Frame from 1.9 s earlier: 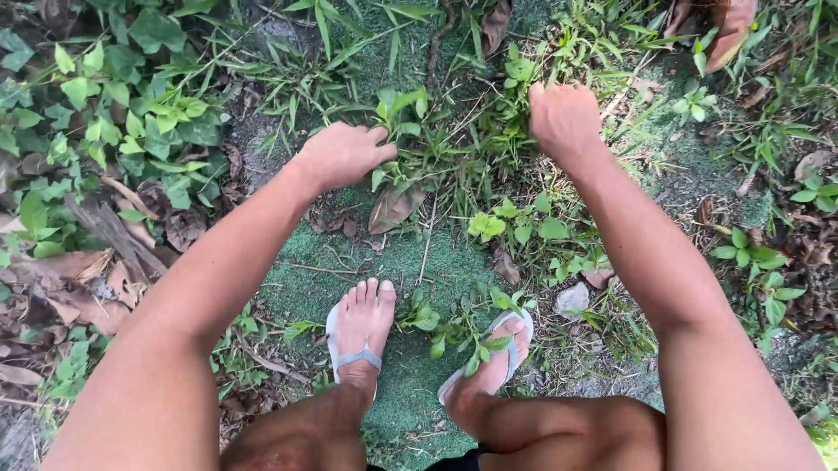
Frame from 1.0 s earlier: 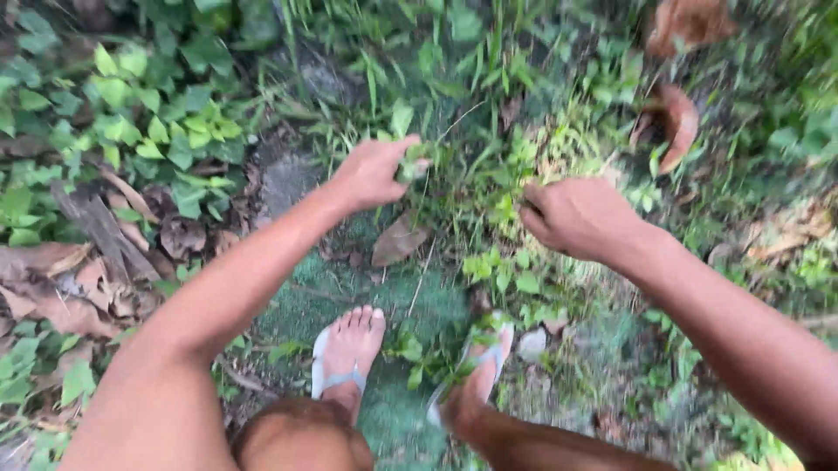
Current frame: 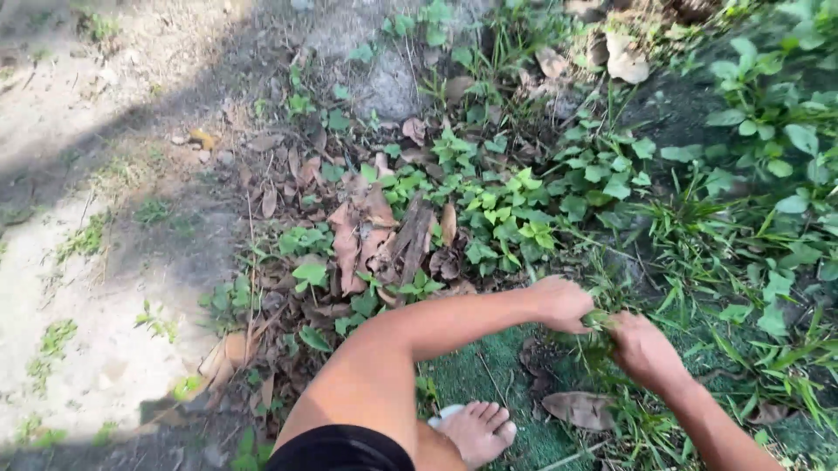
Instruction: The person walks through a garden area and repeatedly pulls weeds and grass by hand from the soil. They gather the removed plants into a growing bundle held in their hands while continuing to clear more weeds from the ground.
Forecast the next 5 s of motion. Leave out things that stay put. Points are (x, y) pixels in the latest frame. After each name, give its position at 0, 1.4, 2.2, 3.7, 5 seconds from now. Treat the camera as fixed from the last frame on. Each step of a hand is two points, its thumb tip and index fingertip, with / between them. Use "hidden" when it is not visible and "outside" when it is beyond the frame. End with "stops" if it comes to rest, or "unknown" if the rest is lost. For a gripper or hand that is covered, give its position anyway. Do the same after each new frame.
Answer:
large bundle of leafy weeds and grass: (596, 324) (583, 274) (596, 293) (577, 271) (659, 427)
left hand: (590, 330)/(569, 327) (587, 285)/(590, 283) (604, 302)/(612, 282) (600, 279)/(591, 279) (685, 454)/(644, 442)
right hand: (616, 334)/(611, 344) (538, 450)/(523, 456) (651, 353)/(694, 307) (645, 324)/(666, 300) outside

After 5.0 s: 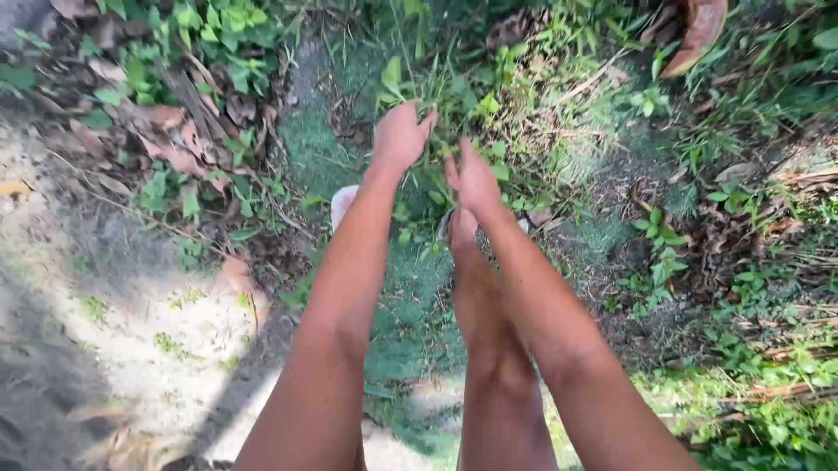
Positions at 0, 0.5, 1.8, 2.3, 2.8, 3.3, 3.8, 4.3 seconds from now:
large bundle of leafy weeds and grass: (422, 105) (395, 81) outside outside outside outside outside outside
left hand: (440, 112)/(425, 120) (408, 102)/(397, 103) outside outside outside outside outside outside
right hand: (445, 157)/(453, 158) (484, 170)/(487, 169) outside outside outside outside outside outside

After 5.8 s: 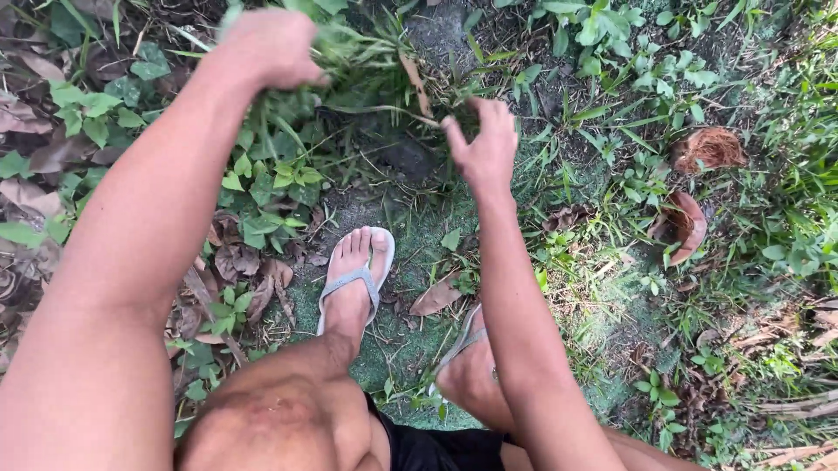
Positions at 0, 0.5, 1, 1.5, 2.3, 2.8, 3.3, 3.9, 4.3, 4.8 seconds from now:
large bundle of leafy weeds and grass: (340, 62) (278, 55) (425, 73) (429, 95) (340, 51) (403, 99) (390, 100) (375, 84) (383, 106) (322, 138)
left hand: (329, 82)/(331, 52) (302, 15)/(275, 55) (395, 111)/(397, 110) (407, 132)/(407, 130) (350, 69)/(331, 34) (400, 134)/(393, 126) (421, 122)/(404, 120) (379, 110)/(356, 60) (381, 144)/(378, 133) (328, 144)/(325, 140)
right hand: (444, 121)/(466, 101) (440, 151)/(438, 173) (444, 120)/(465, 79) (438, 140)/(444, 142) (432, 125)/(466, 113) (446, 136)/(446, 135) (393, 146)/(402, 160) (459, 150)/(467, 152) (449, 134)/(464, 148) (453, 139)/(459, 143)

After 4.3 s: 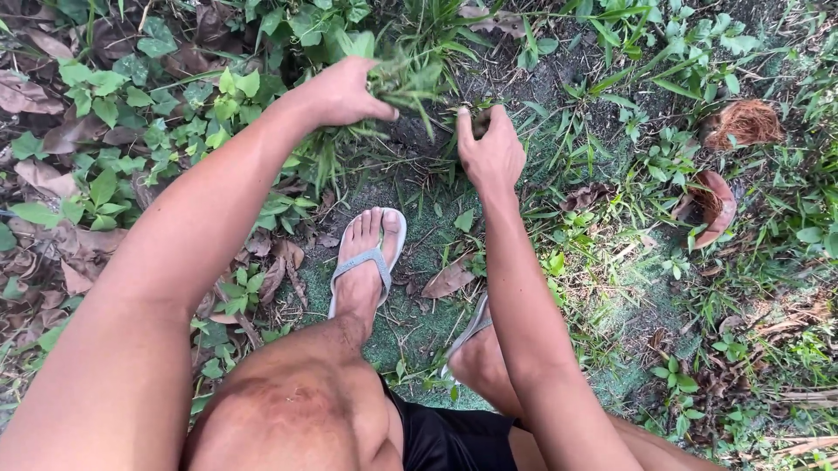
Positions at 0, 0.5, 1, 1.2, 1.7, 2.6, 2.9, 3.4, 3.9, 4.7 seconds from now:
large bundle of leafy weeds and grass: (393, 82) (331, 117) outside outside (495, 14) (502, 87) (505, 94) outside hidden hidden
left hand: (391, 123)/(388, 112) (337, 124)/(334, 120) unknown
right hand: (462, 112)/(478, 126) (466, 117)/(472, 121) (465, 120)/(476, 130) (467, 120)/(476, 131) (463, 128)/(469, 140) (471, 125)/(486, 126) (485, 116)/(482, 117) (660, 29)/outside (503, 72)/(500, 46) (444, 65)/(452, 45)

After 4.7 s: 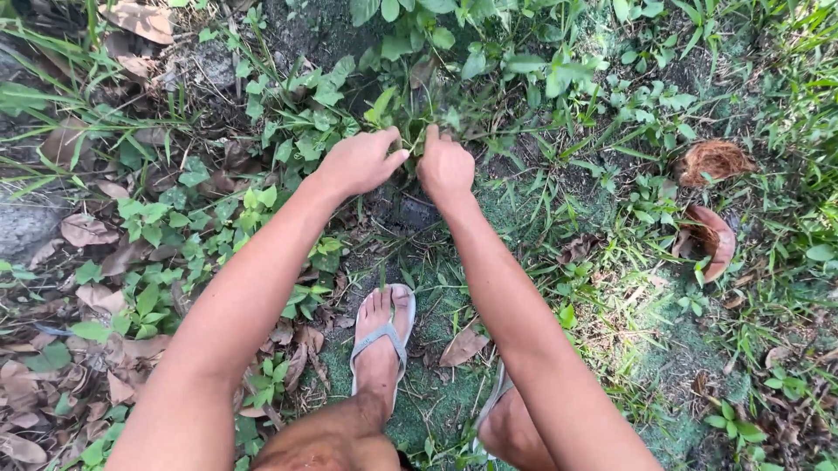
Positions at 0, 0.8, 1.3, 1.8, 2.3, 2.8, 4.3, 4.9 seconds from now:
small bunch of grass with roots: (412, 141) (406, 159) (478, 224) (369, 144) (384, 144) (395, 190) (398, 186) (379, 161)
left hand: (404, 155)/(393, 157) (407, 131)/(408, 125) (436, 123)/(446, 105) (368, 99)/(373, 144) (379, 136)/(368, 155) (414, 160)/(407, 180) (410, 175)/(396, 195) (376, 167)/(375, 170)
right hand: (428, 154)/(432, 137) (415, 258)/(423, 270) (472, 215)/(463, 232) (418, 135)/(419, 106) (412, 149)/(417, 167) (406, 195)/(401, 215) (387, 196)/(393, 196) (407, 133)/(419, 142)

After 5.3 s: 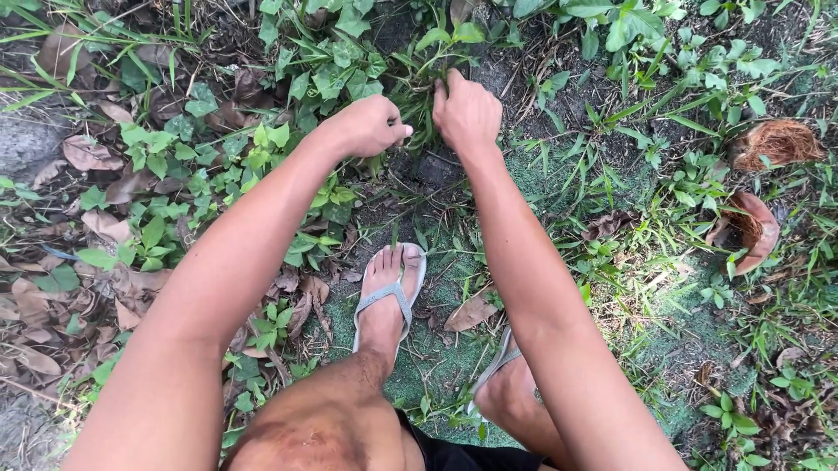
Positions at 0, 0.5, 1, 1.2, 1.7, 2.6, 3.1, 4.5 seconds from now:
small bunch of grass with roots: (412, 111) (404, 53) (443, 85) (442, 85) (491, 68) (420, 104) (421, 120) (422, 122)
left hand: (411, 131)/(400, 149) (397, 56)/(408, 53) (450, 56)/(447, 57) (436, 46)/(429, 52) (406, 27)/(405, 25) (420, 112)/(409, 133) (427, 127)/(424, 149) (403, 115)/(404, 135)
right hand: (441, 81)/(445, 93) (442, 164)/(447, 168) (452, 109)/(453, 62) (427, 115)/(414, 112) (495, 92)/(475, 113) (449, 100)/(452, 111) (434, 140)/(428, 157) (453, 154)/(449, 181)

